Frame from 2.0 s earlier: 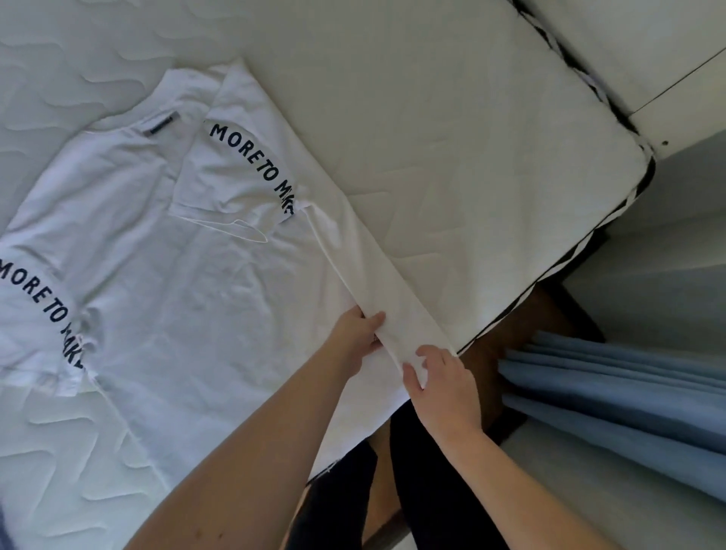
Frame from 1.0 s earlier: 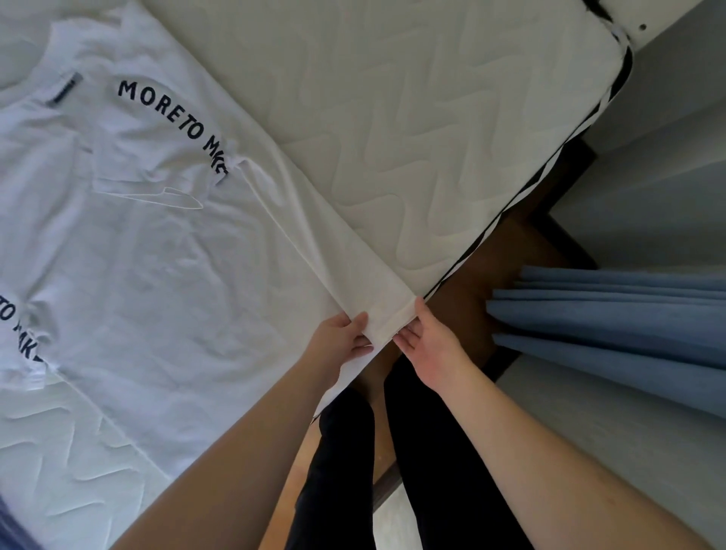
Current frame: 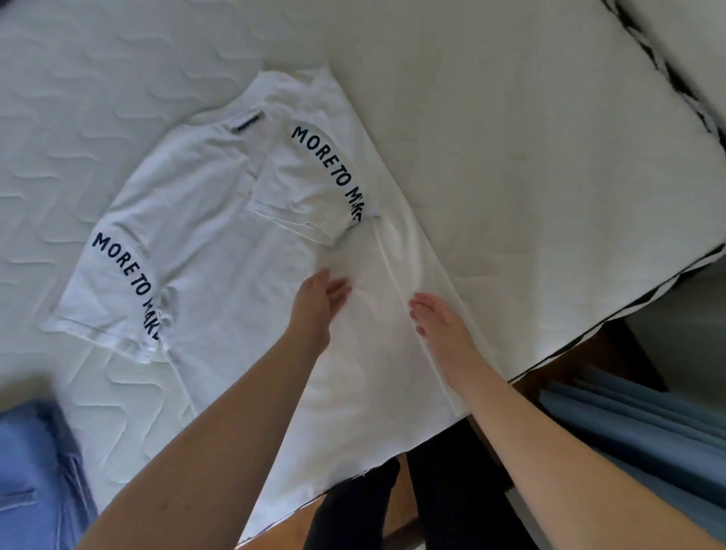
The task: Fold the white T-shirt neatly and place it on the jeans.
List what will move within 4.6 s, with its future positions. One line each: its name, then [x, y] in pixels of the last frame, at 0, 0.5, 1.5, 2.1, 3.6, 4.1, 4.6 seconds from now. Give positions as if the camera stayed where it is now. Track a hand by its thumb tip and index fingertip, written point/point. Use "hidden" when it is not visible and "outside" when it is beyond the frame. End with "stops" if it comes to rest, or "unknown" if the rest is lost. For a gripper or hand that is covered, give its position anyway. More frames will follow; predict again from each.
white T-shirt with black lettering: [284, 295] [283, 284] [275, 279] [276, 287] stops
left hand: [326, 270]/[333, 273] [278, 195]/[282, 193] [327, 195]/[328, 201] [348, 241]/[349, 244] [384, 250]/[381, 253] [417, 310]/[412, 308] [453, 382]/[450, 375]
right hand: [414, 309]/[409, 297] [409, 253]/[403, 241] [413, 234]/[397, 228] [413, 233]/[400, 226] [409, 258]/[420, 241] [434, 301]/[443, 307] [485, 361]/[489, 363]

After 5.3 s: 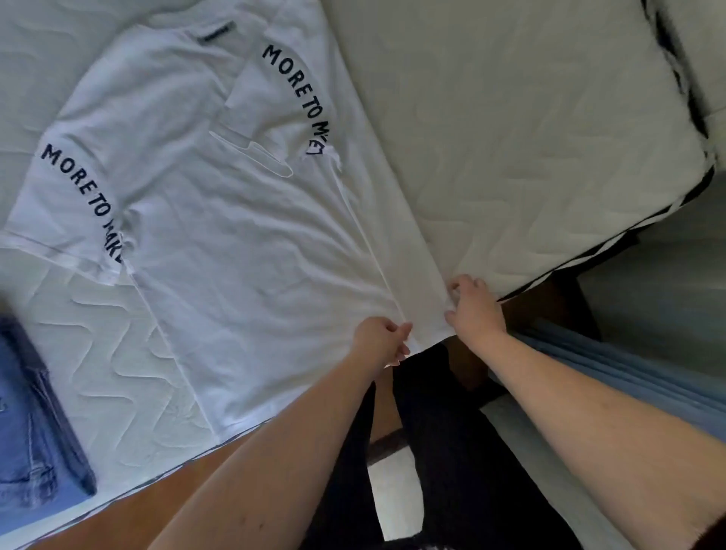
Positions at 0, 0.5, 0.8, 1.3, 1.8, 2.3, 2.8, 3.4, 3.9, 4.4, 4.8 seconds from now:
white T-shirt with black lettering: [250, 221] [252, 225] [252, 225] [249, 233] [250, 216] [247, 206] [246, 211] [245, 209] [250, 223] [252, 228] [250, 228]
left hand: [407, 323]/[400, 339] [296, 203]/[297, 196] [273, 133]/[265, 120] [246, 117]/[228, 98] outside outside outside [309, 3]/outside [331, 156]/[326, 124] [299, 205]/[285, 176] [233, 112]/[239, 130]
right hand: [449, 310]/[452, 290] [376, 192]/[370, 172] [346, 130]/[342, 111] [314, 90]/[326, 66] [345, 67]/[353, 60] [340, 84]/[356, 88] [347, 80]/[353, 94] [352, 81]/[358, 87] [351, 116]/[358, 79] [340, 174]/[322, 145] [328, 176]/[316, 141]

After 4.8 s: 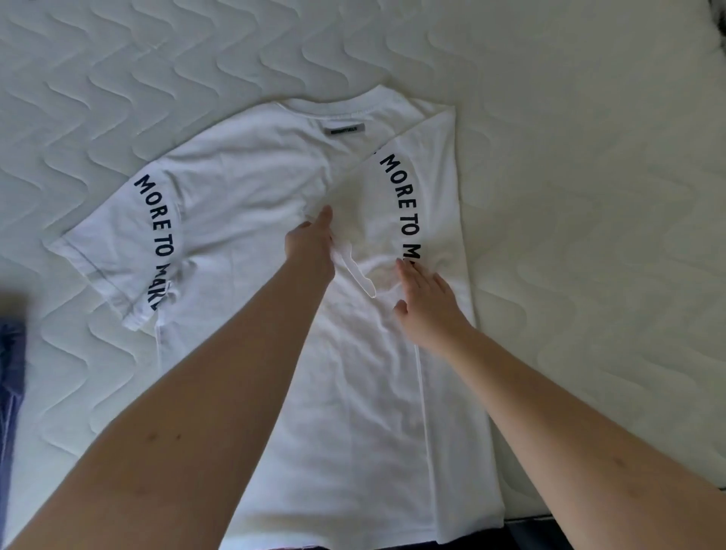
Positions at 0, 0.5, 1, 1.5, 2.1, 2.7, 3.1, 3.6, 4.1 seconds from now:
white T-shirt with black lettering: [301, 323] [301, 322] [303, 309] [302, 312] [305, 305] [312, 307] [313, 314] [304, 313] [295, 313]
left hand: [332, 207]/[331, 226] [410, 241]/[419, 227] [400, 250]/[407, 235] [403, 276]/[400, 244] [405, 272]/[402, 237] [407, 273]/[402, 236] [405, 277]/[406, 239] [166, 283]/[150, 245] [95, 247]/[96, 263]
right hand: [402, 297]/[402, 256] [444, 238]/[429, 235] [445, 241]/[443, 227] [402, 206]/[404, 171] [396, 188]/[403, 150] [400, 190]/[408, 153] [400, 182]/[408, 151] [250, 230]/[254, 204] [213, 201]/[223, 193]

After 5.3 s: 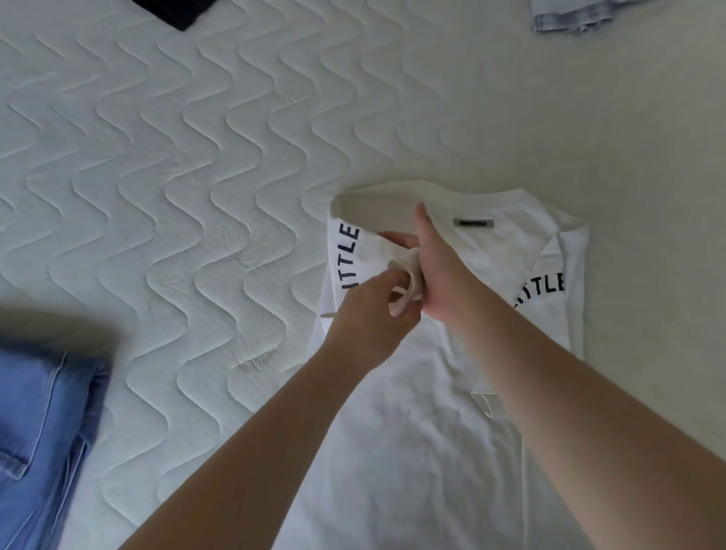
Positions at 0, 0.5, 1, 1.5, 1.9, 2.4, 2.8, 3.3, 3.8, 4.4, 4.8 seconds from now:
white T-shirt with black lettering: [442, 397] [445, 400] [452, 403] [454, 405] [455, 406] [454, 408] [459, 418] [459, 421] [463, 435] stops
left hand: [414, 300]/[417, 295] [310, 230]/[343, 196] [353, 202]/[346, 195] [358, 206]/[348, 195] [360, 208]/[350, 193] [360, 300]/[347, 262] [337, 420]/[323, 420] [320, 535]/[300, 507] outside outside outside
right hand: [410, 206]/[375, 242] [405, 309]/[413, 289] [450, 292]/[460, 300] [490, 303]/[482, 280] [404, 352]/[406, 316] [445, 388]/[450, 377] [383, 396]/[385, 397] [324, 440]/[336, 429] outside/[324, 542] outside outside

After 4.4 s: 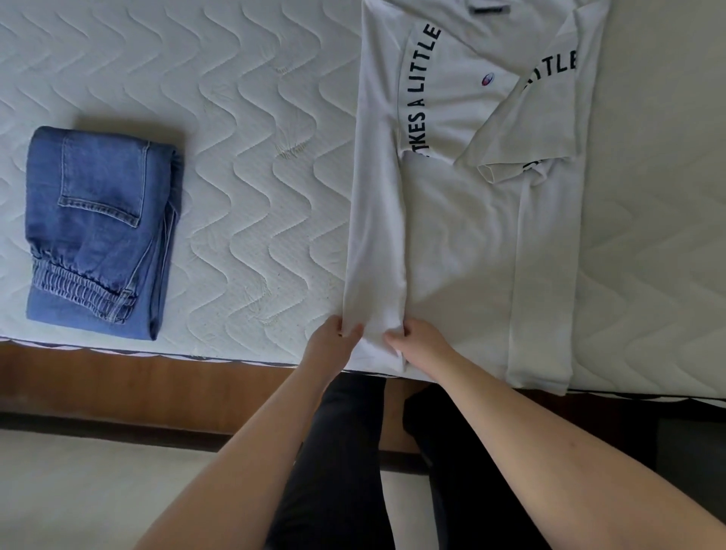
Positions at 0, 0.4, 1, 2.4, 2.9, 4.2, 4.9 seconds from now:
left hand: [359, 320]/[352, 323] [355, 343]/[351, 344] [351, 338]/[333, 337] [369, 103]/[371, 88] [366, 14]/[370, 10] [392, 11]/[370, 53] [377, 125]/[370, 132]
right hand: [387, 333]/[386, 335] [385, 356]/[387, 367] [401, 314]/[418, 344] [452, 108]/[458, 108] [450, 61]/[460, 37] [395, 147]/[379, 131] [431, 150]/[450, 136]

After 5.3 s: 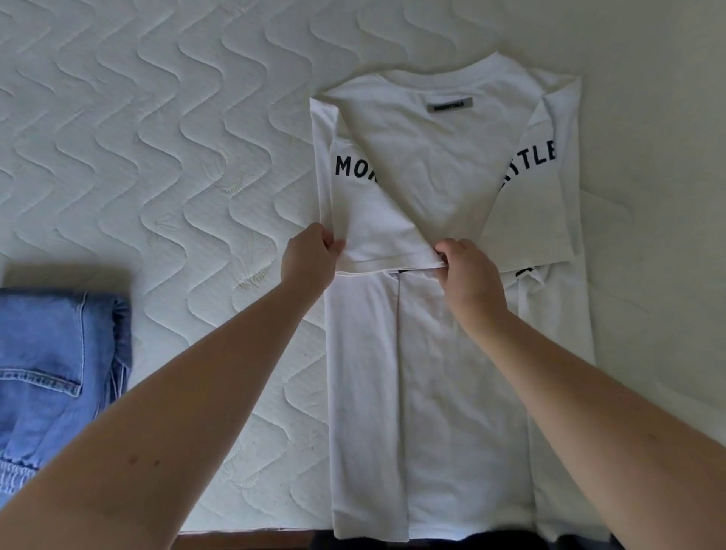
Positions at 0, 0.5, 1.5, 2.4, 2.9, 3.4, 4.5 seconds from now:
white T-shirt with black lettering: [456, 289] [454, 291] [451, 292] [455, 293] [456, 294] [454, 296] [469, 336]
left hand: [338, 239]/[329, 245] [369, 236]/[367, 208] [421, 443]/[400, 398] [530, 480]/[525, 482] [511, 517]/[506, 525] [353, 523]/[334, 497] outside/[358, 543]
right hand: [434, 268]/[439, 257] [405, 273]/[402, 234] [487, 439]/[512, 397] [570, 479]/[571, 482] [580, 528]/[594, 514] [597, 544]/[584, 542] outside

